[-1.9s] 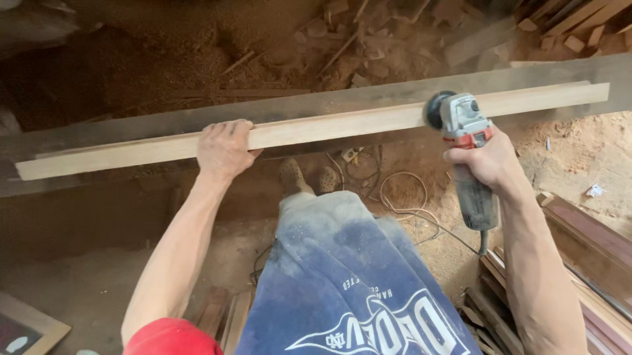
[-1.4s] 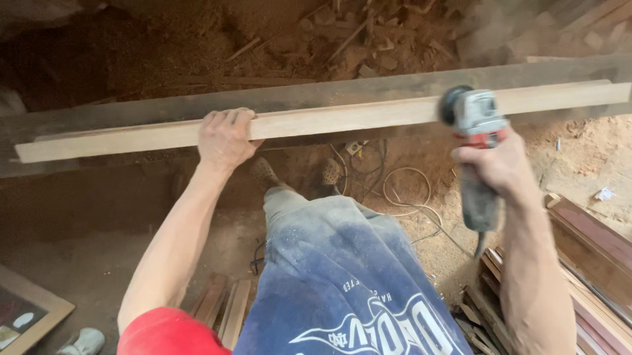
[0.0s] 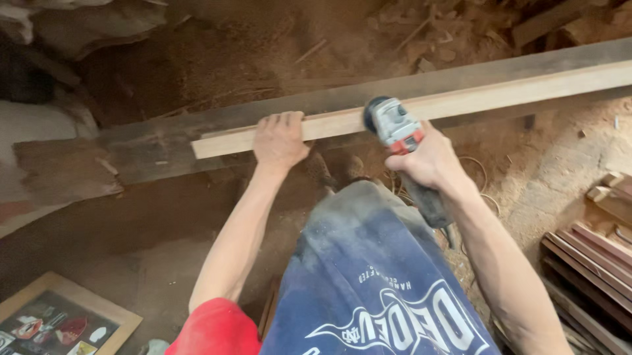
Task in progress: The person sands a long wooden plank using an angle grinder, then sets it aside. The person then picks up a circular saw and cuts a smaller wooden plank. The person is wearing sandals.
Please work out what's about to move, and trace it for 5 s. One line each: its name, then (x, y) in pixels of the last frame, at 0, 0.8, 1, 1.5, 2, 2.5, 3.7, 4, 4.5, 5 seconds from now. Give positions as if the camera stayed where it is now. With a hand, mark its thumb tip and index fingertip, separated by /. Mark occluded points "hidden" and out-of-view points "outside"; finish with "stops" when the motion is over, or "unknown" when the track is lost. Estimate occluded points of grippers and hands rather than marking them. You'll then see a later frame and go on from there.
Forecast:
grey and red angle grinder: (407, 150) (483, 133) (421, 143) (311, 166) (254, 171) (225, 176) (495, 147) (598, 128) (607, 152) (576, 189)
long pale wooden plank: (439, 106) (422, 101) (440, 98) (441, 104) (444, 103) (446, 105) (468, 96) (441, 100) (436, 94) (412, 94)
left hand: (301, 136)/(298, 117) (310, 139)/(297, 118) (318, 138)/(296, 116) (249, 150)/(207, 127) (249, 151)/(213, 129) (246, 155)/(215, 131) (389, 130)/(384, 104) (441, 116)/(437, 93) (437, 121)/(434, 96) (455, 117)/(442, 70)
right hand: (391, 160)/(410, 133) (465, 144)/(471, 130) (406, 156)/(407, 136) (295, 178)/(307, 155) (238, 186)/(251, 156) (210, 190)/(220, 162) (478, 155)/(491, 135) (576, 135)/(582, 114) outside/(605, 128) (602, 189)/(574, 175)

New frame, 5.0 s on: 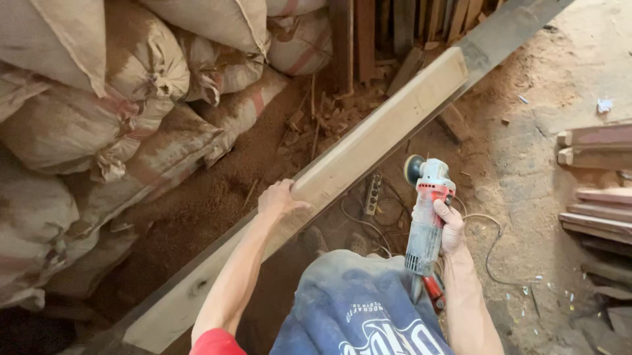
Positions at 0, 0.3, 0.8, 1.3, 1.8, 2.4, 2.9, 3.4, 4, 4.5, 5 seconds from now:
grey and red angle grinder: (429, 209) (427, 212) (432, 211) (426, 208) (404, 209) (330, 234) (189, 332) (180, 337) (205, 317) (167, 334) (151, 346)
long pale wooden plank: (321, 187) (315, 183) (295, 199) (319, 181) (333, 171) (333, 171) (333, 171) (245, 247) (228, 257) (213, 269) (210, 270)
left hand: (312, 208)/(291, 181) (315, 219)/(296, 171) (288, 224)/(287, 193) (308, 212)/(306, 191) (422, 265)/(393, 225) (370, 279)/(338, 256) outside/(156, 346) (177, 318)/(154, 308) stops
right hand: (440, 201)/(423, 198) (431, 207)/(420, 200) (454, 204)/(426, 196) (457, 200)/(416, 194) (420, 195)/(396, 196) (322, 238)/(324, 229) (173, 350)/(187, 318) (163, 354)/(184, 321) (194, 326)/(200, 305) (157, 342)/(163, 321) outside/(151, 335)

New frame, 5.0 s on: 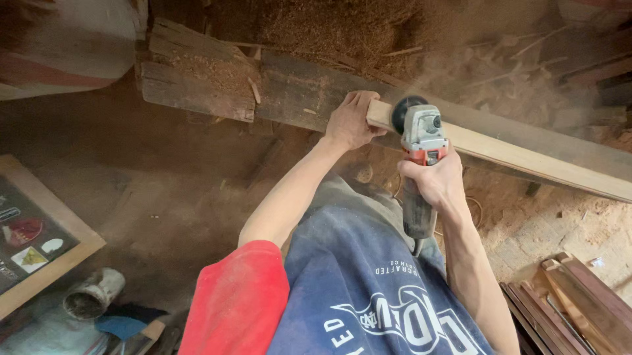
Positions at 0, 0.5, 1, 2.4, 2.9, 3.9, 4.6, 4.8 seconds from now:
grey and red angle grinder: (422, 162) (405, 158) (413, 165) (525, 200) (499, 183) (606, 220) (626, 223) (611, 214)
long pale wooden plank: (528, 160) (527, 162) (529, 159) (574, 170) (561, 165) (603, 182) (592, 182) (586, 179)
left hand: (383, 133)/(374, 97) (388, 130)/(377, 95) (383, 130)/(376, 102) (390, 127)/(399, 108) (392, 126)/(402, 108) (475, 154)/(486, 135) (484, 159)/(495, 141) (481, 157)/(494, 137)
right hand: (402, 164)/(416, 146) (386, 159)/(405, 137) (394, 168)/(411, 148) (510, 196)/(521, 182) (481, 183)/(493, 169) (595, 219)/(598, 208) (617, 221)/(622, 209) (601, 211)/(605, 197)

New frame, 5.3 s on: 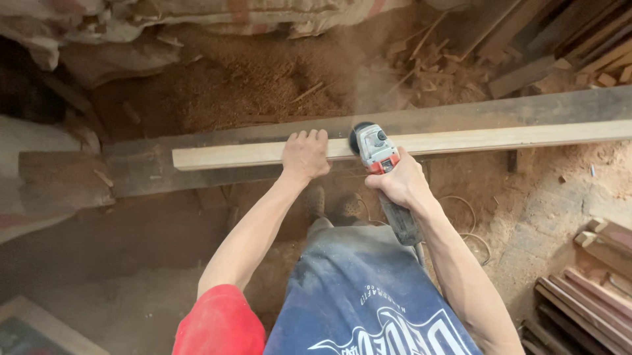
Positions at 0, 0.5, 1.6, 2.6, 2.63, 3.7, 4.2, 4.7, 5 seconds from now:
grey and red angle grinder: (386, 176) (498, 193) (558, 171) (526, 174) (528, 174) (558, 154) (572, 158) (551, 161) (546, 162)
long pale wooden plank: (420, 144) (429, 140) (380, 144) (375, 148) (369, 149) (353, 146) (363, 143) (355, 144) (357, 146)
left hand: (326, 162)/(320, 144) (361, 157)/(352, 136) (391, 161)/(381, 136) (386, 158)/(388, 138) (378, 158)/(379, 140) (395, 143)/(386, 132) (392, 152)/(386, 132) (391, 155)/(379, 130) (407, 152)/(399, 129)
right hand: (370, 180)/(388, 160) (484, 190)/(488, 177) (544, 173)/(544, 158) (513, 177)/(516, 162) (515, 178)/(518, 162) (539, 155)/(541, 141) (554, 158)/(558, 148) (535, 161)/(542, 154) (532, 161)/(537, 153)

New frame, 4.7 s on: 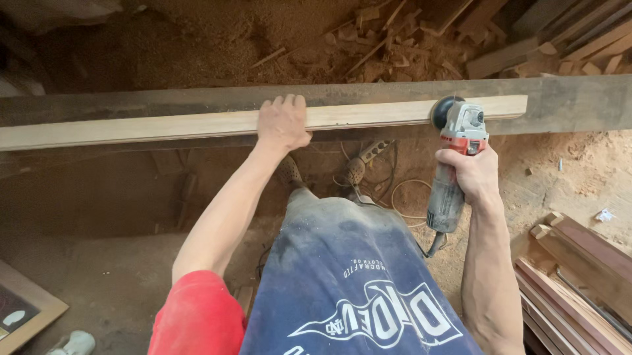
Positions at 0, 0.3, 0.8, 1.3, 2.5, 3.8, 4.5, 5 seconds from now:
grey and red angle grinder: (456, 156) (450, 157) (422, 158) (389, 156) (526, 150) (509, 149) (397, 149) (440, 144)
long pale wooden plank: (267, 120) (268, 122) (267, 122) (271, 120) (297, 117) (284, 119) (265, 123) (268, 123)
left hand: (307, 135)/(294, 107) (324, 133)/(315, 108) (324, 132)/(315, 108) (325, 128)/(316, 105) (322, 127)/(308, 111) stops
right hand: (441, 154)/(451, 147) (436, 154)/(444, 146) (404, 158)/(411, 145) (371, 160)/(395, 141) (507, 151)/(521, 137) (492, 153)/(499, 141) (379, 155)/(398, 135) (421, 149)/(431, 133)

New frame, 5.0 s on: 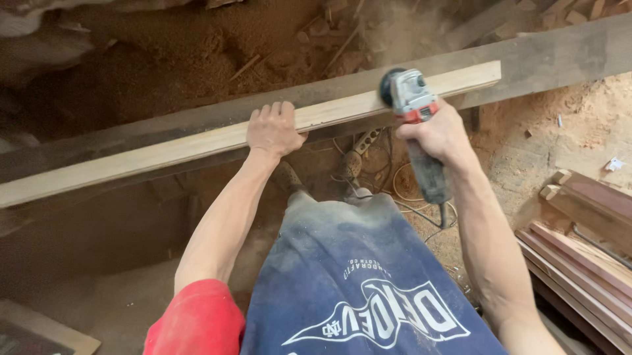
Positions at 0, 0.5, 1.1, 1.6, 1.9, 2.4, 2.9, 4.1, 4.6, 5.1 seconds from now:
grey and red angle grinder: (419, 126) (418, 130) (324, 153) (271, 158) (336, 145) (412, 130) (321, 151) (297, 156) (303, 168) (182, 199)
long pale wooden plank: (247, 134) (248, 133) (234, 136) (229, 138) (233, 137) (234, 137) (235, 137) (240, 135) (250, 133) (205, 147)
left hand: (304, 131)/(286, 115) (302, 132)/(288, 114) (235, 149)/(219, 130) (225, 150)/(208, 134) (226, 149)/(207, 135) (223, 147)/(206, 133) (218, 154)/(202, 136) (119, 176)/(93, 160) (117, 173)/(93, 160) (115, 180)/(92, 164)
right hand: (400, 134)/(408, 116) (400, 136)/(410, 118) (305, 162)/(323, 135) (254, 170)/(278, 142) (318, 153)/(336, 128) (392, 137)/(398, 119) (303, 159)/(317, 135) (279, 163)/(292, 139) (285, 174)/(293, 153) (160, 206)/(181, 184)

